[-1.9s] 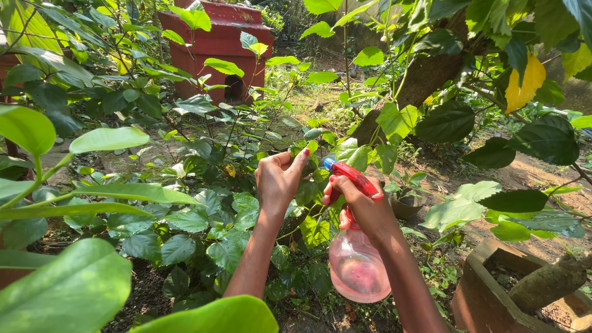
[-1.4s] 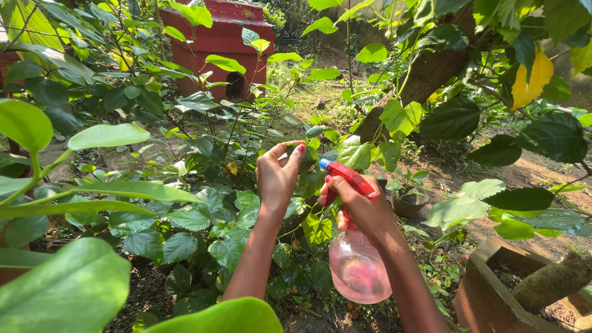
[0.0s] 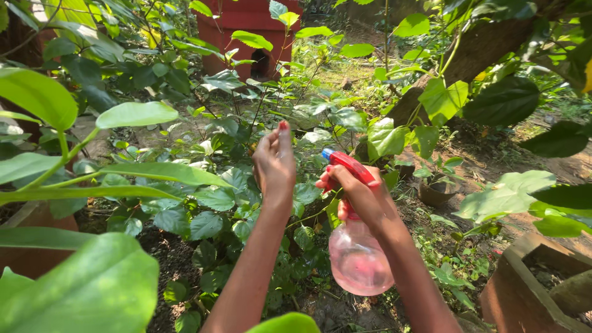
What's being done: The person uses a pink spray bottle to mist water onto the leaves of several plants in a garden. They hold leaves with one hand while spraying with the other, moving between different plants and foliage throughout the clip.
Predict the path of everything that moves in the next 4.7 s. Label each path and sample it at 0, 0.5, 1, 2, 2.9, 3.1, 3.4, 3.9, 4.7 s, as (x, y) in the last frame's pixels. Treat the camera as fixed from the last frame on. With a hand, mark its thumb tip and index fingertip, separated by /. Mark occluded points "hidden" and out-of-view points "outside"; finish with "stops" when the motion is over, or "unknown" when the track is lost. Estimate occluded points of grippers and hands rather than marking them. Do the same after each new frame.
pink spray bottle with red trigger: (358, 231) (326, 246) (314, 279) (304, 274) (307, 277) (306, 273) (307, 271) (314, 265) (319, 266)
left hand: (285, 126)/(282, 132) (280, 189)/(247, 181) (278, 182)/(285, 178) (287, 189)/(281, 178) (270, 187)/(275, 186) (283, 188)/(280, 182) (289, 191)/(283, 183) (298, 201)/(273, 207) (290, 194)/(282, 180)
right hand: (334, 167)/(324, 178) (306, 179)/(297, 185) (300, 222)/(293, 225) (290, 218)/(287, 222) (285, 221)/(282, 222) (286, 219)/(284, 224) (290, 217)/(287, 219) (304, 212)/(302, 219) (311, 213)/(307, 218)

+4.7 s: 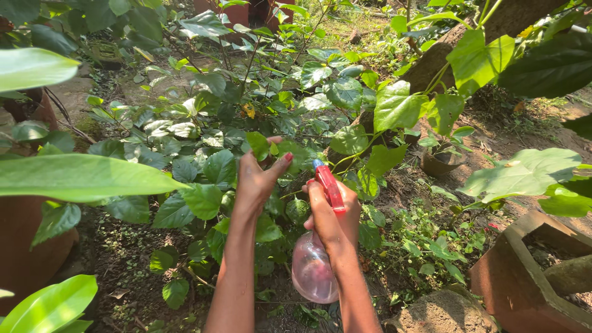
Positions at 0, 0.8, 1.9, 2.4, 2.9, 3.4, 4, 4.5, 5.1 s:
pink spray bottle with red trigger: (318, 240) (314, 246) (315, 244) (314, 245) (313, 250) (319, 243) (315, 227) (315, 220) (302, 213)
left hand: (290, 159)/(281, 142) (280, 154)/(264, 134) (273, 152)/(239, 156) (293, 163)/(266, 157) (271, 150)/(242, 146) (271, 151)/(258, 138) (282, 154)/(273, 132) (266, 152)/(262, 132) (243, 162)/(204, 122)
right hand: (313, 182)/(307, 187) (296, 190)/(293, 196) (302, 187)/(299, 194) (302, 187)/(298, 190) (292, 192)/(289, 202) (300, 189)/(296, 194) (293, 180)/(284, 183) (293, 176)/(286, 176) (277, 169)/(271, 171)

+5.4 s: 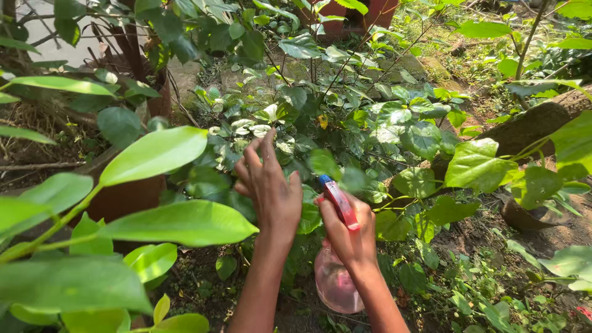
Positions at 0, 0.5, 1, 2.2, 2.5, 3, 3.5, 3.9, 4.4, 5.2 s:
pink spray bottle with red trigger: (339, 250) (336, 260) (327, 255) (329, 251) (336, 253) (341, 260) (348, 260) (379, 257) (468, 242) (431, 236)
left hand: (293, 178)/(269, 132) (300, 189)/(260, 156) (291, 170)/(286, 160) (294, 155)/(292, 152) (295, 153)/(292, 150) (299, 154)/(299, 154) (311, 152)/(305, 143) (353, 146)/(346, 131) (375, 124)/(363, 109) (388, 122)/(382, 102)
right hand: (323, 199)/(321, 201) (309, 210)/(312, 206) (302, 201)/(304, 202) (306, 192)/(303, 184) (314, 191)/(303, 184) (315, 198)/(309, 194) (322, 194)/(321, 204) (368, 184)/(358, 184) (455, 154)/(435, 162) (432, 162)/(415, 165)

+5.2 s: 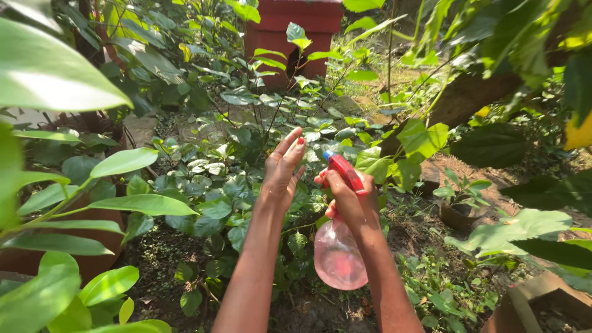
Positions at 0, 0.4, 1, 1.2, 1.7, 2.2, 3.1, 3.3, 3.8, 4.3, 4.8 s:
pink spray bottle with red trigger: (341, 228) (332, 226) (336, 230) (339, 236) (335, 239) (337, 253) (321, 252) (308, 259) (317, 261) stops
left hand: (302, 146)/(298, 132) (307, 148)/(296, 124) (303, 160)/(297, 149) (300, 160)/(286, 145) (298, 156)/(300, 156) (308, 158)/(304, 156) (271, 158)/(275, 161) (268, 181)/(246, 178) (280, 193)/(271, 182) (285, 183)/(282, 181) (286, 191)/(282, 185)
right hand: (330, 171)/(323, 176) (325, 172)/(318, 176) (321, 179)/(316, 182) (321, 185)/(314, 190) (319, 184)/(314, 187) (321, 194)/(317, 192) (299, 196)/(297, 202) (285, 207)/(286, 215) (292, 212)/(288, 219) (292, 207)/(290, 213) (297, 207)/(292, 215)

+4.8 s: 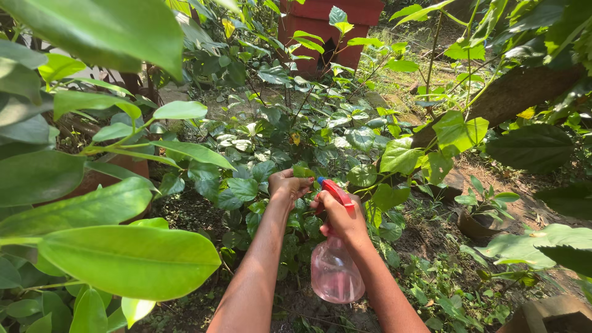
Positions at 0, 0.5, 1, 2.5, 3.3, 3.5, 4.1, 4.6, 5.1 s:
pink spray bottle with red trigger: (335, 246) (336, 245) (316, 235) (337, 244) (341, 247) stops
left hand: (311, 178)/(307, 171) (305, 169)/(304, 168) (271, 149)/(258, 145) (295, 169)/(292, 162) (303, 176)/(296, 156) (291, 177)/(279, 157) (291, 187)/(254, 139) (285, 167)/(279, 163) (286, 172)/(277, 172)
right hand: (324, 193)/(317, 200) (326, 191)/(319, 199) (297, 182)/(292, 190) (312, 192)/(313, 198) (321, 192)/(314, 200) (325, 191)/(318, 200) stops

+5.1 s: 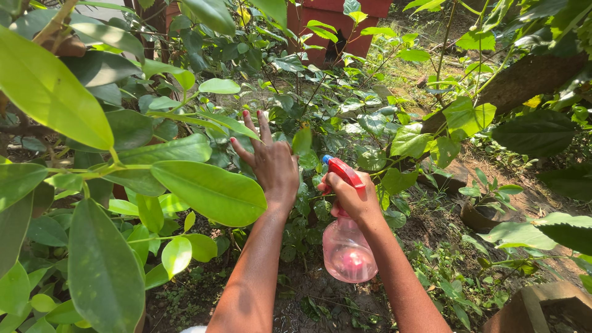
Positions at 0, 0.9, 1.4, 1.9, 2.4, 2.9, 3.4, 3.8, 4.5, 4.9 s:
left hand: (293, 156)/(285, 155) (312, 151)/(302, 154) (309, 147)/(301, 144) (295, 147)/(298, 156) (296, 156)/(285, 155) (276, 149)/(278, 164) (291, 156)/(282, 154) (287, 151)/(288, 155) (295, 160)/(285, 147) (287, 151)/(287, 143)
right hand: (332, 176)/(326, 181) (329, 171)/(320, 179) (326, 173)/(317, 181) (324, 170)/(317, 176) (321, 173)/(315, 181) (322, 172)/(316, 180) (316, 182)/(311, 188) (315, 177)/(309, 185) (313, 181)/(309, 186) (314, 180)/(309, 190)

